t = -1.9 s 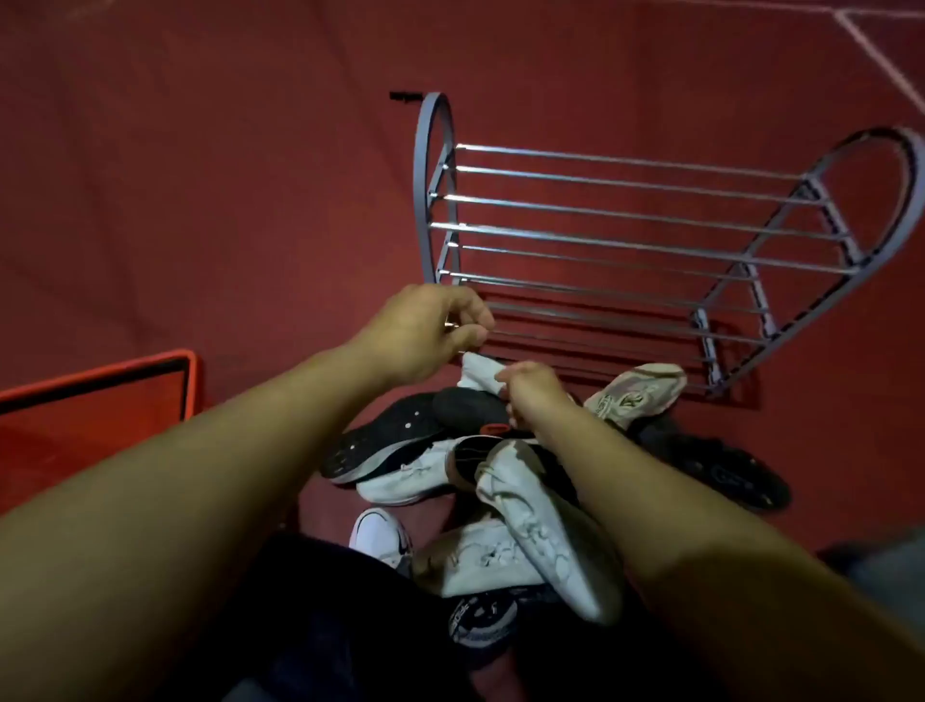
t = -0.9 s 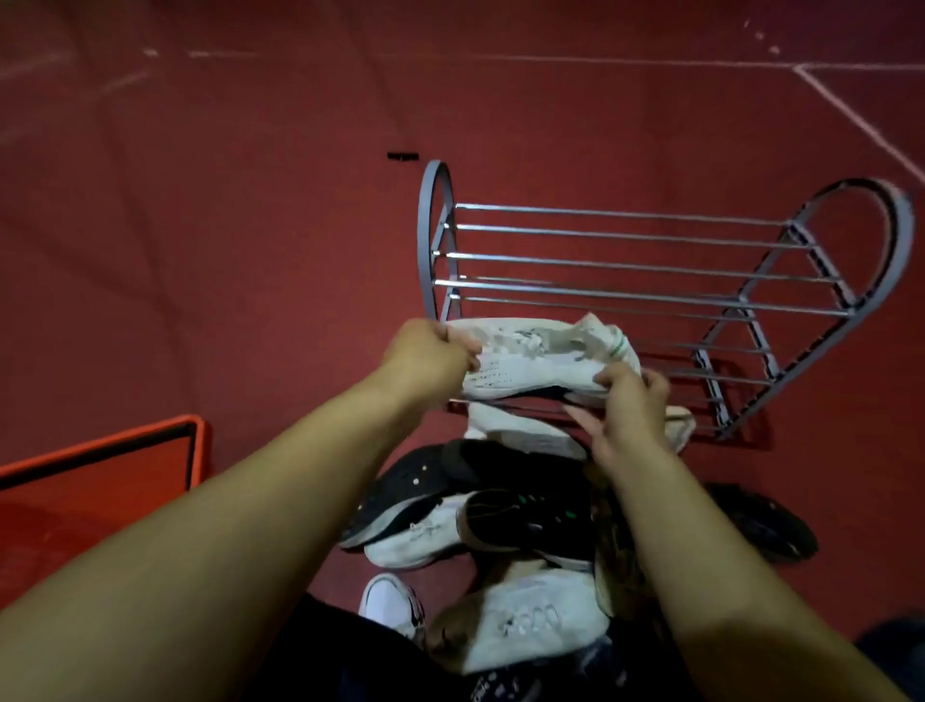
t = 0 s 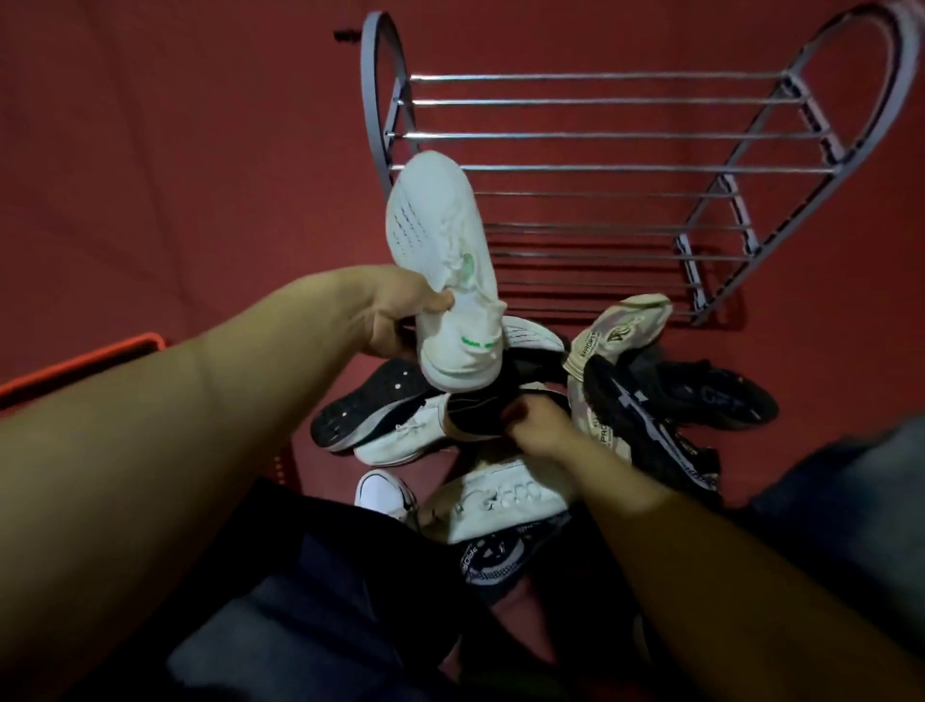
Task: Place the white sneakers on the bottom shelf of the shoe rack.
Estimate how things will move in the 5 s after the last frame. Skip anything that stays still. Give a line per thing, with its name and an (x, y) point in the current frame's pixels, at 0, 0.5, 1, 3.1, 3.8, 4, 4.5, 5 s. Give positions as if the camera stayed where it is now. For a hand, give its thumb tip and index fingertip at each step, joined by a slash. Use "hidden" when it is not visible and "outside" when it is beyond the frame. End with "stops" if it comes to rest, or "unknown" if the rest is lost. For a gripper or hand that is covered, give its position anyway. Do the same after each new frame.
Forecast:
white knit sneaker with green mark: (445, 268) (425, 282) (474, 284) (431, 323) (449, 271) (450, 266) (448, 257) (461, 255)
white knit sneaker with green mark: (529, 336) (529, 336) (544, 281) (525, 309) (498, 261) stops
left hand: (452, 303)/(454, 313) (432, 321)/(424, 332) (469, 335)/(452, 340) (442, 366)/(452, 363) (456, 287)/(454, 299) (451, 317)/(457, 310) (451, 299)/(454, 306) (472, 299)/(441, 302)
right hand: (513, 422)/(501, 418) (542, 344)/(534, 317) (538, 326)/(547, 316) (557, 365)/(548, 358) (506, 299)/(520, 296) (508, 301)/(518, 299) (498, 299)/(506, 293) (521, 304)/(515, 294)

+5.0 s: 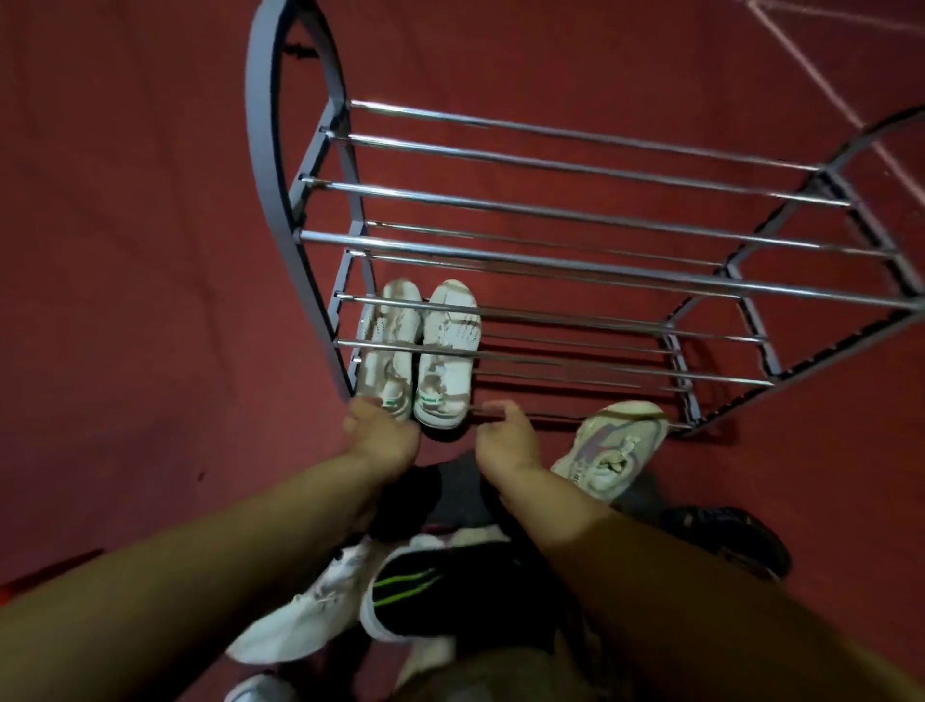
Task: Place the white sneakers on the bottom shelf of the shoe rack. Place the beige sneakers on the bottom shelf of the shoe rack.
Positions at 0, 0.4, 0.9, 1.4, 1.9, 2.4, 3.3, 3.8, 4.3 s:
beige sneaker: (614, 450) (614, 450) (614, 450) (608, 486) (491, 586) (496, 589) (535, 405) (524, 368) (513, 356)
beige sneaker: hidden (602, 668) (602, 668) (602, 668) (610, 612) (591, 605) (601, 390) (583, 368) (574, 363)
left hand: (418, 418)/(374, 412) (466, 438)/(510, 412) (558, 614)/(576, 617) (607, 565)/(596, 591) (498, 614)/(464, 678) (530, 655)/(485, 670) (539, 456)/(536, 447) (530, 422)/(529, 427) (518, 406)/(511, 414)
right hand: (487, 423)/(478, 406) (578, 492)/(564, 477) (638, 485)/(651, 473) (701, 509)/(661, 505) (614, 656)/(619, 672) (565, 676)/(602, 673) (614, 448)/(627, 429) (593, 422)/(608, 415) (588, 413)/(598, 393)

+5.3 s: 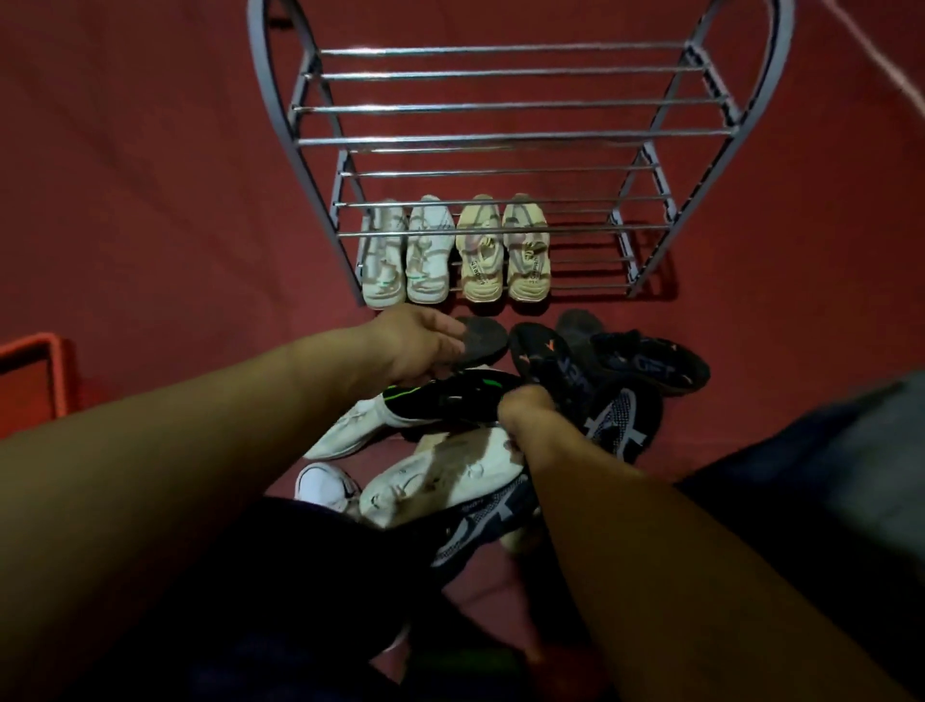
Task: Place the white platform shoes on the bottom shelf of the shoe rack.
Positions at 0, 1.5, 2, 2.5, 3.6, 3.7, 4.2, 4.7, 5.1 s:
white platform shoe: (441, 475) (379, 328) (326, 337) (292, 289) (455, 233) (463, 216) (413, 133) (434, 250) (472, 334)
white platform shoe: (354, 427) (354, 427) (354, 427) (340, 424) (593, 229) (609, 235) (524, 238) (616, 300) (635, 321)
left hand: (461, 346)/(466, 334) (348, 345)/(335, 350) (280, 326)/(269, 341) (239, 276)/(233, 292) (435, 220)/(481, 244) (441, 197)/(481, 225) (389, 116)/(410, 156) (412, 214)/(412, 270) (469, 367)/(481, 348)
right hand: (505, 406)/(503, 399) (490, 311)/(452, 323) (344, 435)/(352, 436) (343, 401)/(348, 411) (519, 236)/(540, 250) (520, 234)/(539, 245) (591, 210)/(567, 223) (632, 241)/(643, 262) (701, 302)/(682, 314)

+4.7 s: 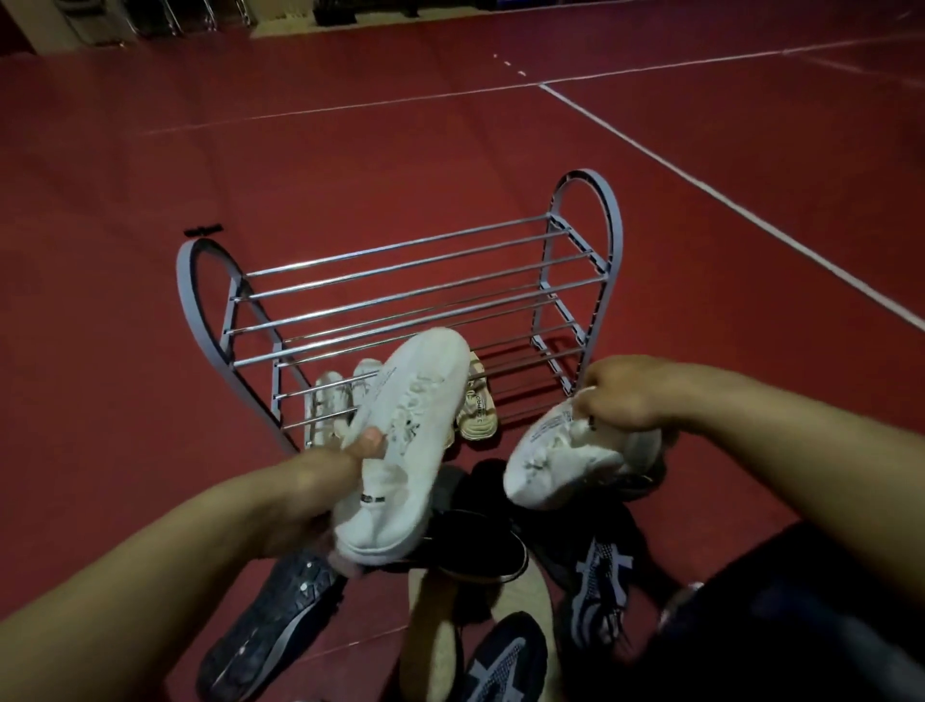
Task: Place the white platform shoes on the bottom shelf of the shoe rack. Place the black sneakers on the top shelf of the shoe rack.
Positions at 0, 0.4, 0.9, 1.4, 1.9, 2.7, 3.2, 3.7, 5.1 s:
white platform shoe: (405, 441) (464, 503) (523, 402) (501, 363) (504, 365) stops
white platform shoe: (578, 453) (597, 452) (577, 405) (542, 365) (543, 368) (536, 401) stops
black sneaker with grey pattern: (502, 663) (502, 663) (502, 663) (502, 663) (502, 663) (502, 663) (502, 663) outside (448, 536)
left hand: (383, 429)/(390, 474) (467, 557)/(470, 526) (529, 436)/(530, 417) (502, 386)/(490, 384) (516, 401)/(492, 384) (417, 432)/(429, 424) (392, 547)/(397, 524) (425, 549)/(424, 513) (480, 525)/(464, 519)
right hand: (576, 406)/(589, 417) (645, 427)/(634, 439) (610, 413)/(600, 417) (547, 385)/(555, 402) (565, 400)/(562, 408) (448, 392)/(432, 395) (479, 557)/(476, 571) (509, 647)/(527, 618) (621, 534)/(602, 505)

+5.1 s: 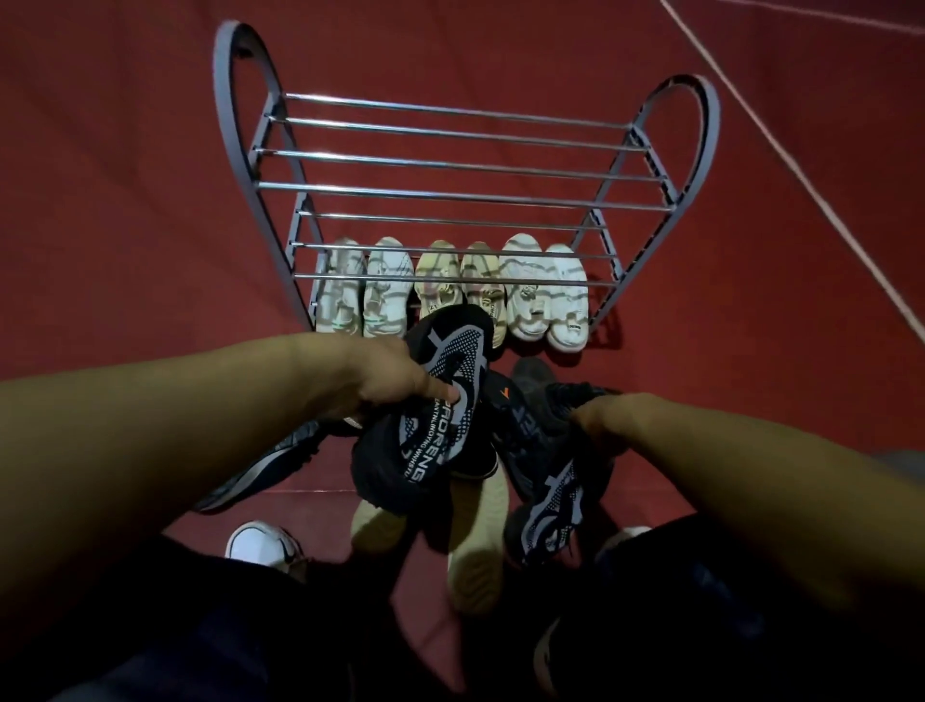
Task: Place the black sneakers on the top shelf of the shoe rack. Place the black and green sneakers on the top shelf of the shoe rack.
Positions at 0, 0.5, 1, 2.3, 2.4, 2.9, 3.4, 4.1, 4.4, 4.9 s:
black sneaker with grey pattern: (426, 408) (410, 340) (478, 344) (362, 304) (364, 295) (341, 266) (328, 238) (322, 228) stops
black sneaker with grey pattern: (561, 492) (530, 437) (566, 314) (442, 282) (443, 273) (429, 254) (380, 228) stops
black and green sneaker: (263, 466) (263, 466) (263, 466) (263, 466) (263, 466) (263, 466) (263, 466) (263, 466) (263, 466) (263, 440)
left hand: (464, 401)/(448, 395) (441, 337)/(429, 331) (503, 327)/(524, 332) (366, 309)/(369, 314) (366, 313)/(374, 309) (323, 289)/(336, 282) (305, 258)/(323, 279) (275, 365)/(281, 354) (231, 423)/(239, 422) (261, 472)/(249, 421)
right hand: (590, 458)/(579, 431) (565, 370)/(553, 367) (528, 217)/(531, 259) (434, 302)/(438, 306) (435, 292)/(446, 295) (436, 279)/(454, 270) (388, 255)/(398, 249) (366, 320)/(354, 318) (327, 376)/(307, 376) (320, 402)/(302, 406)

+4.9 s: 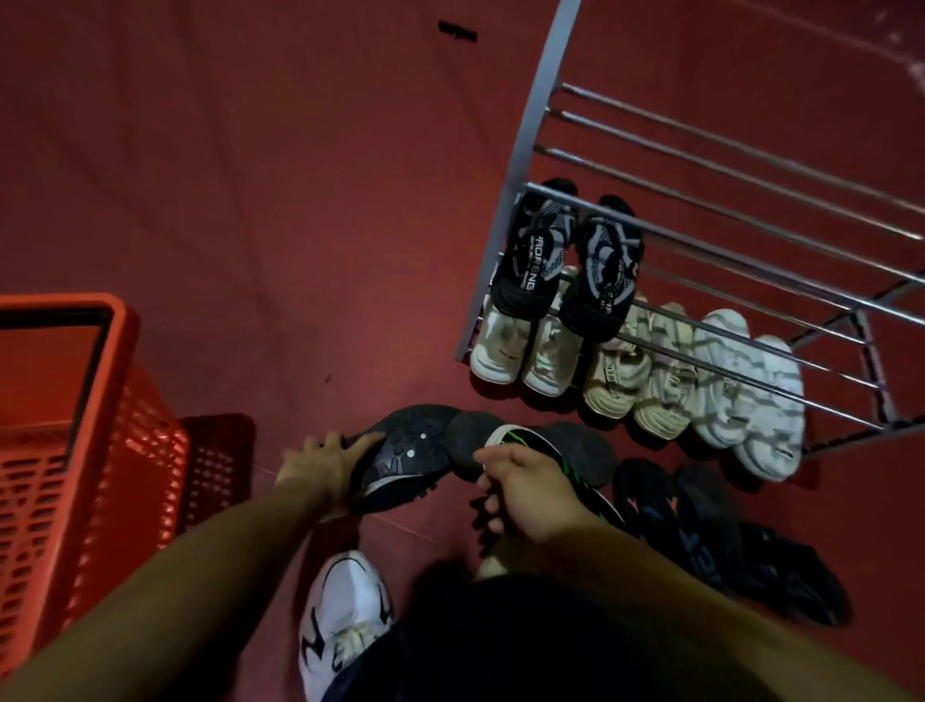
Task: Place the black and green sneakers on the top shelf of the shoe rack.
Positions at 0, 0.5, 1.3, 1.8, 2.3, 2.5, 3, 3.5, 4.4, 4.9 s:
black and green sneaker: (390, 457) (377, 424) (791, 591) (542, 544) (569, 510) (577, 524) (687, 494) outside outside (729, 485)
black and green sneaker: (556, 466) (556, 466) (556, 466) (556, 466) (581, 523) (581, 529) (652, 490) (812, 445) (694, 544) (914, 509)
left hand: (379, 496)/(380, 429) (309, 498)/(358, 380) (878, 638)/(840, 654) (587, 494)/(549, 498) (602, 468)/(550, 448) (615, 480)/(564, 457) (693, 487)/(669, 457) outside outside (745, 445)/(788, 428)
right hand: (492, 460)/(471, 458) (562, 472)/(536, 461) (793, 582)/(764, 525) (666, 612)/(650, 581) (586, 575)/(552, 582) (599, 556)/(563, 568) (675, 521)/(672, 530) outside outside outside

